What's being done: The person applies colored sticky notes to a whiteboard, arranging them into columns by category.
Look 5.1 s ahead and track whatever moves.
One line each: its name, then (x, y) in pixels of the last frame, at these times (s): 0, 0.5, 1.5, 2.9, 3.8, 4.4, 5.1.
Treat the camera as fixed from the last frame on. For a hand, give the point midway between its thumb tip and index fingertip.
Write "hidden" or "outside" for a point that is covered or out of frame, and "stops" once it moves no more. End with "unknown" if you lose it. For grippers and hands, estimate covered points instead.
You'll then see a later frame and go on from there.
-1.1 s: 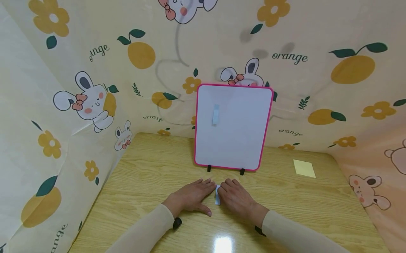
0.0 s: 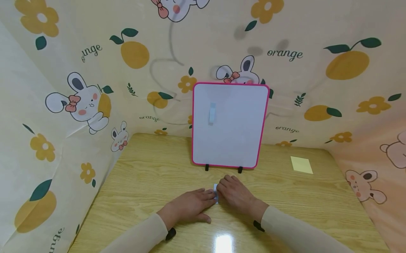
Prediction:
light blue sticky note strip: (216, 189) (215, 188) (215, 183) (219, 155) (211, 132) stops
right hand: (223, 191) (222, 186) (222, 179) (225, 154) (217, 133) (216, 134) (215, 137)

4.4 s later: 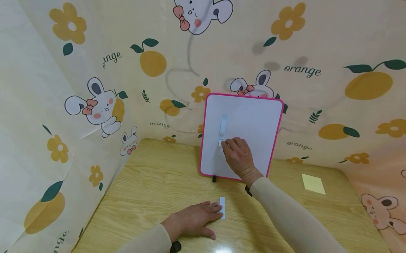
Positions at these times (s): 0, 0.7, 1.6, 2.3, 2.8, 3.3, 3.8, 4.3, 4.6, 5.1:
right hand: (227, 144) (226, 147) (224, 156) (225, 157) (225, 160) stops

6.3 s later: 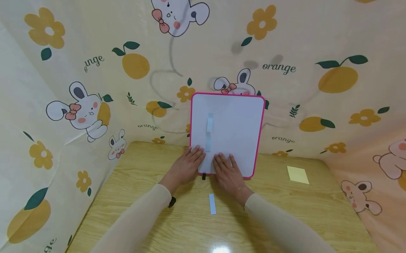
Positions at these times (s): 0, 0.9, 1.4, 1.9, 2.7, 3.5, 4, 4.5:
narrow light blue sticky note pad: (213, 204) (213, 204) (214, 204) (213, 202) (201, 199) stops
yellow sticky note pad: (298, 175) (298, 175) (298, 175) (299, 173) (297, 174) (285, 177) (266, 185) (249, 193)
left hand: (205, 161) (210, 189) (219, 212) (219, 221) (206, 212) (204, 210) stops
right hand: (218, 167) (242, 171) (261, 172) (285, 173) (295, 177) (283, 184) (265, 194) (250, 203)

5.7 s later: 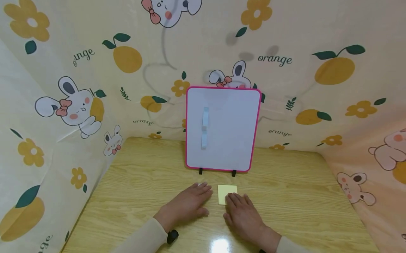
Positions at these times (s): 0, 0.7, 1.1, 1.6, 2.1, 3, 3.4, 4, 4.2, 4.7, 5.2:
right hand: (230, 204) (228, 205) (230, 206) (231, 205) (232, 202) (235, 204) (236, 202) (237, 200) (237, 200) (237, 198) (237, 197)

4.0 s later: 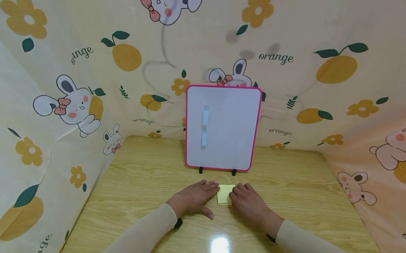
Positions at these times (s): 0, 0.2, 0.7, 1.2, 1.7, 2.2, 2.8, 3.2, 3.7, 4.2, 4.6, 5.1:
yellow sticky note: (226, 193) (226, 193) (225, 191) (225, 191) (224, 190) (224, 189) (224, 188) (224, 187) (223, 190) (224, 185) (224, 182) (225, 179)
right hand: (238, 200) (237, 200) (237, 197) (237, 196) (237, 195) (236, 193) (237, 189) (236, 188) (235, 192) (237, 185) (236, 179) (236, 175)

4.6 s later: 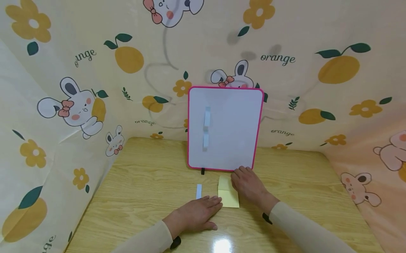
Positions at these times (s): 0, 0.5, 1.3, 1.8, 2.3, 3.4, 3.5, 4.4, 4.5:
yellow sticky note: (226, 183) (227, 180) (230, 175) (234, 152) (236, 119) stops
right hand: (238, 180) (238, 176) (243, 172) (248, 156) (249, 124) (246, 120) (246, 121) (244, 125) (243, 125)

